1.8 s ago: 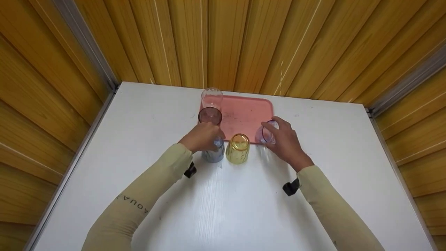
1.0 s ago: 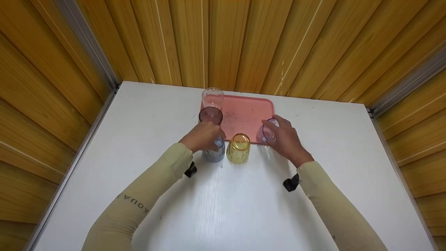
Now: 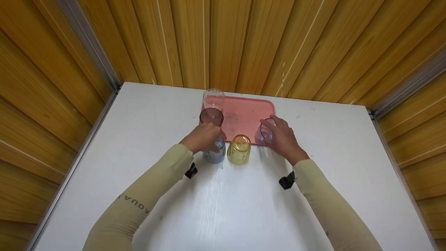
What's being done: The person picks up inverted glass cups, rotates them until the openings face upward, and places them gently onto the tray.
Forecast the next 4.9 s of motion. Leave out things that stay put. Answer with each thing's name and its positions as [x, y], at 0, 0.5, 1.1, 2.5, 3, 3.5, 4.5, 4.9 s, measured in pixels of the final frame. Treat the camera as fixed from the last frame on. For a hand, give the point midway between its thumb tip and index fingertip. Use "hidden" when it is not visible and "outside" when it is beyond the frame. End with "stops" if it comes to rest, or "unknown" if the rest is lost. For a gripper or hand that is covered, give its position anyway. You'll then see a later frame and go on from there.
right hand: [265, 133] [265, 129] [267, 127] [268, 128] [270, 128] [267, 131] [250, 141] [241, 145]

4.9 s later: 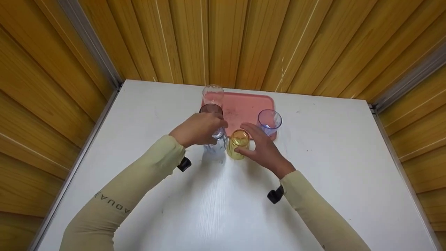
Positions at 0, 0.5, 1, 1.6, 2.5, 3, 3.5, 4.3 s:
pale blue glass cup: [216, 142] [220, 140] [223, 139] [227, 138] [237, 138] [238, 139] [238, 140] [242, 139]
left hand: [224, 141] [228, 139] [231, 137] [235, 136] [238, 137] [239, 140] [238, 141] [241, 139]
right hand: [240, 140] [234, 143] [231, 142] [232, 142] [239, 141] [240, 143] [241, 143] [245, 142]

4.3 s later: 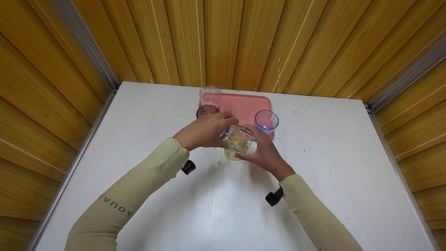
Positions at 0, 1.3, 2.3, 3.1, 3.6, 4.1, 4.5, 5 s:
right hand: [242, 143] [246, 140] [247, 141] [251, 133] stops

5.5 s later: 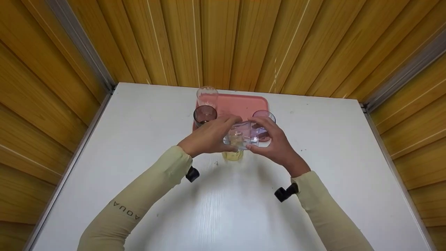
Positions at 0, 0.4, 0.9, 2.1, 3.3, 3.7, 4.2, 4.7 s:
pale blue glass cup: [244, 135] [248, 134] [254, 134] [266, 135] [270, 136] [271, 135] [270, 133] [269, 130]
yellow glass cup: [233, 149] [233, 149] [233, 149] [233, 149] [234, 148] [229, 149] [221, 151] [216, 152]
left hand: [243, 139] [246, 139] [244, 138] [244, 141] [245, 146] [240, 147] [232, 150] [227, 151]
right hand: [251, 135] [255, 134] [264, 133] [277, 135] [280, 135] [281, 134] [280, 132] [278, 130]

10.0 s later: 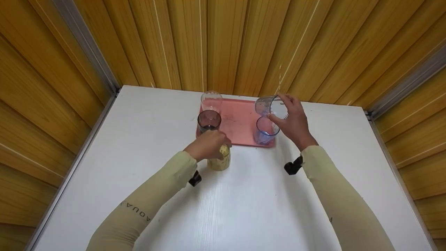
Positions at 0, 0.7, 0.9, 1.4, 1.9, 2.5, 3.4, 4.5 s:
right hand: [275, 106] [273, 105] [272, 104] [272, 104] [272, 104] [271, 103] [267, 102] [265, 102]

